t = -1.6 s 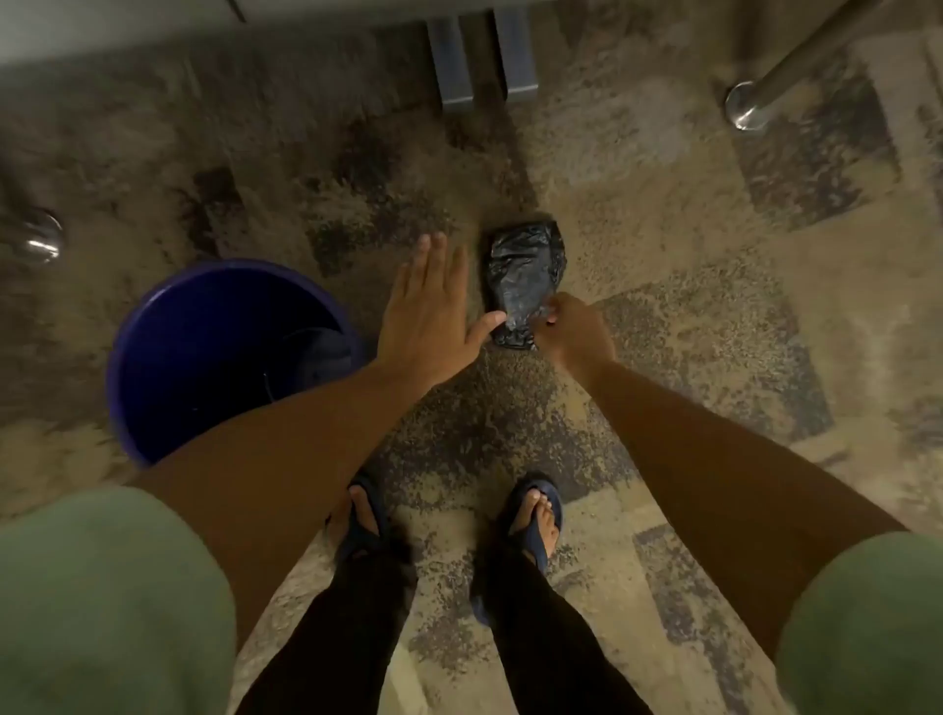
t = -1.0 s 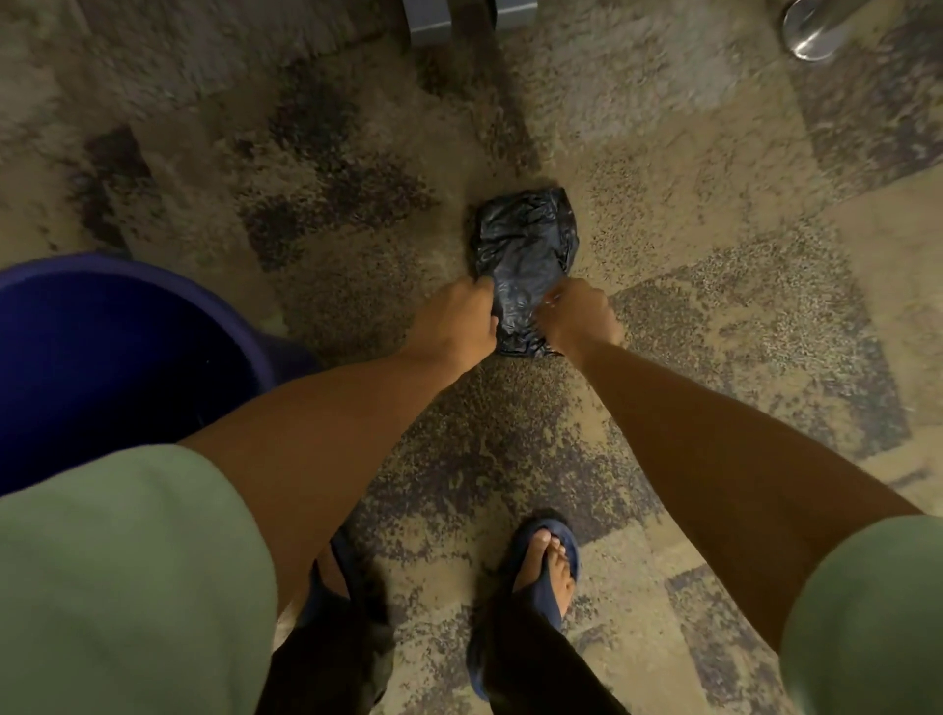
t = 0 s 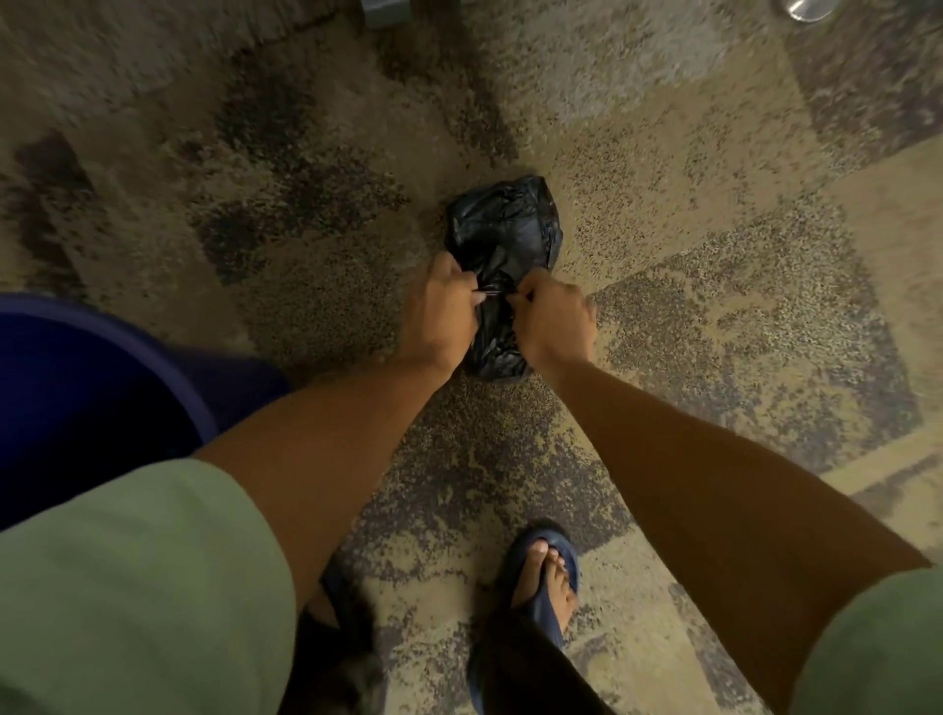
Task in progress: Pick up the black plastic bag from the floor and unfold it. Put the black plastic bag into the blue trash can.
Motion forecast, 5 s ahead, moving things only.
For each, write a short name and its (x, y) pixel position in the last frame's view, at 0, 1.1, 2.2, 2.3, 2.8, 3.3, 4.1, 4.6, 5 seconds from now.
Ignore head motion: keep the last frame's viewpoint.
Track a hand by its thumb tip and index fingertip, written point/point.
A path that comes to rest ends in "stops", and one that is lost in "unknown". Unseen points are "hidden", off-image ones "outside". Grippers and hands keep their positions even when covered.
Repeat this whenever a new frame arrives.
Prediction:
black plastic trash bag: (502, 268) (445, 298) hidden hidden hidden hidden hidden hidden hidden
left hand: (473, 289)/(465, 290) (120, 338)/(114, 167) unknown
right hand: (518, 291)/(523, 292) (685, 62)/(601, 231) unknown

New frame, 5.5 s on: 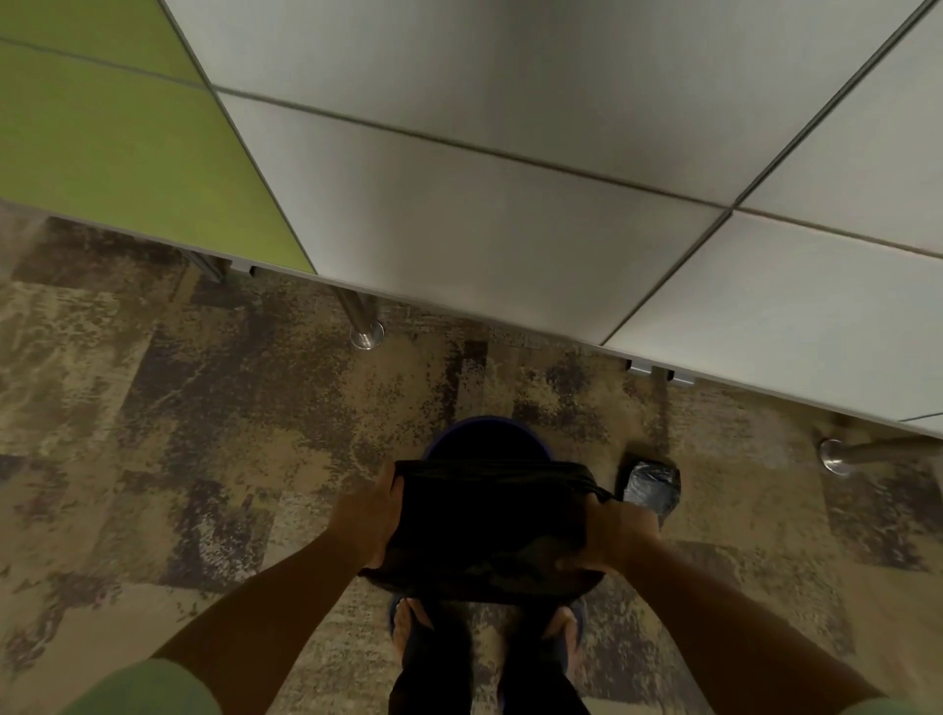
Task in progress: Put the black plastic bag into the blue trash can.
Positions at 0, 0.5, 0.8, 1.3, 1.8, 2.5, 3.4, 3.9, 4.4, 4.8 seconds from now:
black plastic trash bag: (486, 531) (487, 493) (483, 471) (479, 456) (481, 452) (477, 460) (487, 487) (489, 499) stops
left hand: (376, 540)/(403, 463) (399, 509)/(410, 451) (401, 485)/(413, 441) (411, 467)/(420, 434) (421, 473)/(428, 439) (402, 493)/(419, 472) (435, 546)/(416, 528) (433, 571)/(436, 578) (460, 576)/(446, 576) (452, 583)/(460, 579)
right hand: (554, 565)/(588, 497) (545, 513)/(571, 469) (539, 486)/(558, 448) (523, 421)/(539, 444) (528, 425)/(544, 440) (552, 442)/(547, 441) (564, 501)/(554, 502) (557, 523)/(557, 529) (559, 536)/(556, 545) (556, 558)/(555, 551)

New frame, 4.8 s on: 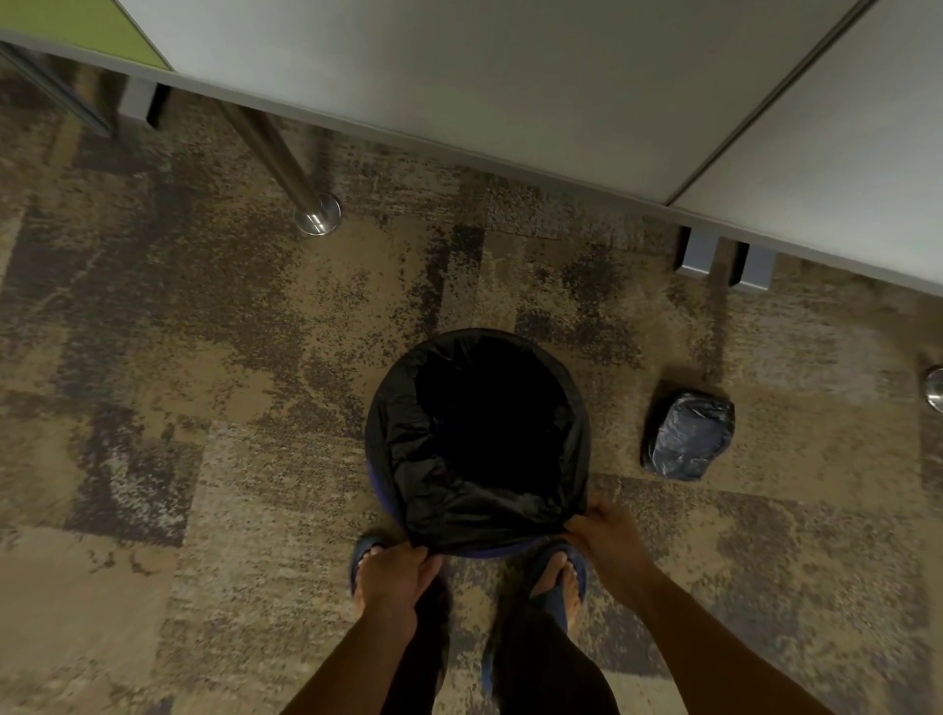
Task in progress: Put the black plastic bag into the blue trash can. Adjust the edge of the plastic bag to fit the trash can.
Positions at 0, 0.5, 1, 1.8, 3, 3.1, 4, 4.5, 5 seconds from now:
left hand: (416, 559)/(427, 552) (414, 555)/(420, 540) (414, 552)/(414, 528) (429, 560)/(426, 570) (371, 505)/(367, 503) (372, 510)/(376, 498) (465, 461)/(468, 425) (463, 501)/(436, 413) (473, 459)/(461, 409)
right hand: (567, 530)/(565, 520) (563, 530)/(561, 510) (547, 542)/(541, 522) (555, 538)/(550, 535) (560, 529)/(556, 529) (560, 534)/(557, 535) (500, 472)/(500, 442) (492, 499)/(501, 412) (469, 451)/(473, 408)

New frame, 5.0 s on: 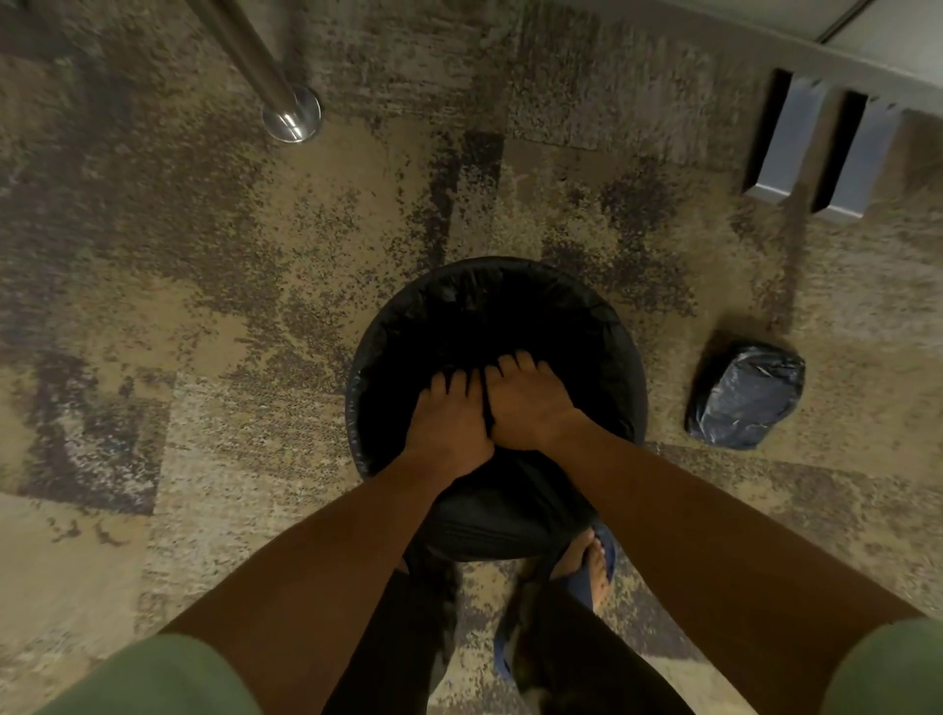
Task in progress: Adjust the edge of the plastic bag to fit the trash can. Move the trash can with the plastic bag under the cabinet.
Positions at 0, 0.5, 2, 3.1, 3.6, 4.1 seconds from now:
black plastic trash bag: (495, 401) (496, 405) (496, 405) (500, 410) (442, 395) (257, 311)
round blue trash can: (495, 407) (495, 407) (495, 407) (500, 414) (442, 400) (256, 316)
left hand: (491, 427)/(475, 364) (481, 477)/(457, 391) (469, 454)/(464, 351) (362, 415)/(357, 397) (282, 415)/(283, 401) (44, 364)/(54, 347)
right hand: (486, 418)/(491, 363) (498, 462)/(503, 370) (478, 442)/(500, 358) (623, 447)/(633, 439) (586, 412)/(598, 409) (427, 277)/(433, 287)

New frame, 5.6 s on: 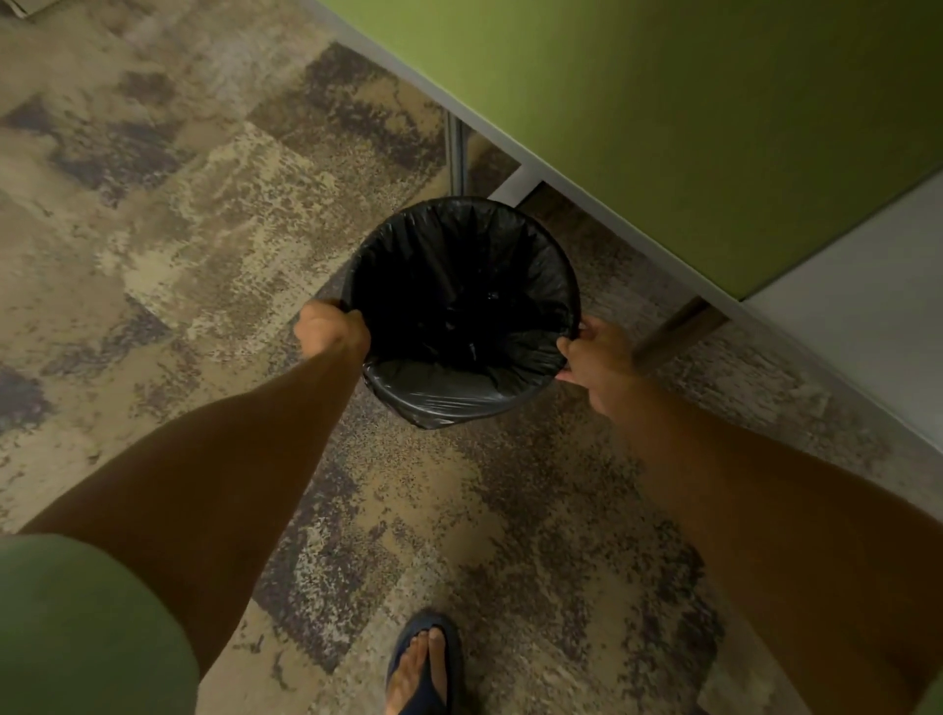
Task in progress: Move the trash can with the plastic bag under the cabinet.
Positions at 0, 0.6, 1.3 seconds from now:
black plastic trash bag: (463, 310) (448, 277) (446, 277)
round blue trash can: (463, 313) (448, 280) (446, 280)
left hand: (351, 313)/(345, 304) (344, 286)/(344, 280) (374, 262)/(348, 251)
right hand: (558, 345)/(560, 315) (535, 297)/(539, 274) (524, 293)/(551, 263)

